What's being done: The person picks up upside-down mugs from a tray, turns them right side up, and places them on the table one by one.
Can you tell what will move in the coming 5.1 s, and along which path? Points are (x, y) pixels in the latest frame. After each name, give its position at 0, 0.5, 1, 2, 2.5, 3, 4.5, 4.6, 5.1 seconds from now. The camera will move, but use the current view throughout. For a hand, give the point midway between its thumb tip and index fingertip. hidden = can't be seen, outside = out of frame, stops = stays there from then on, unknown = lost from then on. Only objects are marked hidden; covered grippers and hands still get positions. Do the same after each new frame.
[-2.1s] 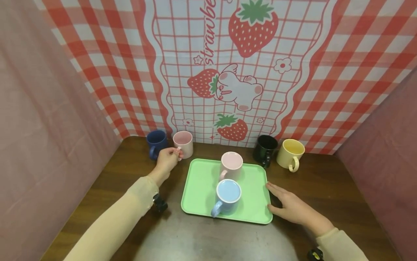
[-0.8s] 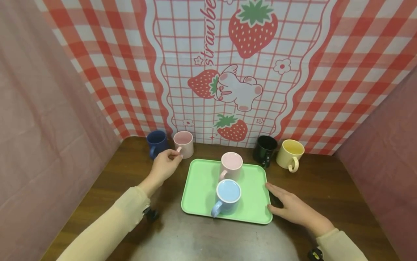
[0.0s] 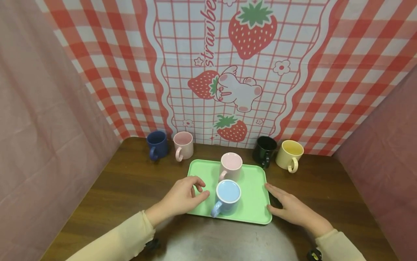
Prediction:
left hand: (211, 189) (216, 199) (221, 204) (216, 204) (213, 201) (213, 198) (215, 204) (215, 203) (214, 196)

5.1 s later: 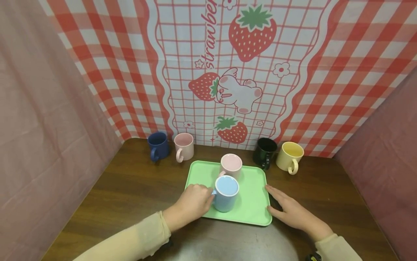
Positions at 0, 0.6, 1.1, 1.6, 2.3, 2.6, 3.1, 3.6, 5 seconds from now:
light blue mug: (225, 194) (228, 198) (229, 187) (228, 169) (214, 161) (210, 162) (218, 165) (231, 165) (237, 156)
left hand: (214, 197) (216, 190) (215, 176) (221, 176) (229, 179) (230, 176) (232, 179) (238, 183) (234, 174)

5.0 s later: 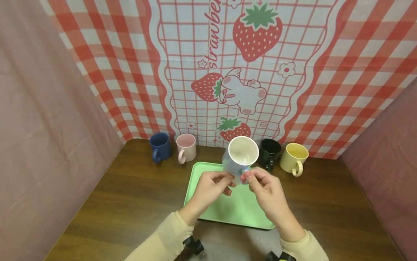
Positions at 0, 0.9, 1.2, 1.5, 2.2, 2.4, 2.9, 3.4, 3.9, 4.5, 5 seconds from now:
light blue mug: (240, 159) (256, 141) (252, 142) (248, 144) (243, 149) stops
pink mug: (240, 169) (240, 169) (235, 168) (233, 170) (229, 172) (229, 172) stops
left hand: (238, 177) (229, 178) (228, 181) (225, 181) (221, 181) stops
right hand: (247, 176) (260, 152) (256, 152) (252, 152) (247, 156) (246, 157) (244, 157) (245, 157) (246, 159) (259, 167) (245, 171)

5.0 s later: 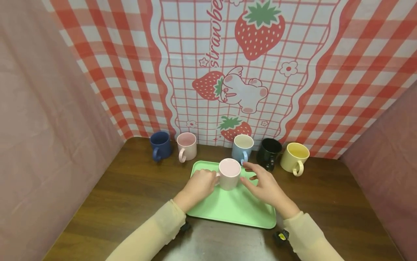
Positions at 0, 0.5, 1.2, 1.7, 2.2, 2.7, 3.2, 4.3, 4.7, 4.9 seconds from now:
pink mug: (229, 174) (229, 178) (230, 173) (228, 162) (223, 154) (223, 154) (223, 153) (227, 153) (224, 154) (222, 152)
left hand: (219, 179) (216, 176) (216, 166) (221, 163) (224, 166) (229, 168) (229, 170) (238, 172) (230, 176) (219, 180)
right hand: (245, 170) (238, 171) (242, 163) (245, 154) (244, 158) (235, 167) (226, 171) (232, 168) (231, 167) (229, 163)

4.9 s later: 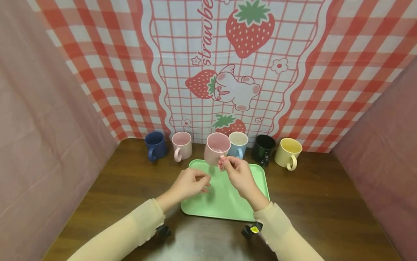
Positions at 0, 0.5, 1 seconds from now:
left hand: (214, 178) (194, 178) (188, 180)
right hand: (224, 161) (218, 152) (217, 152)

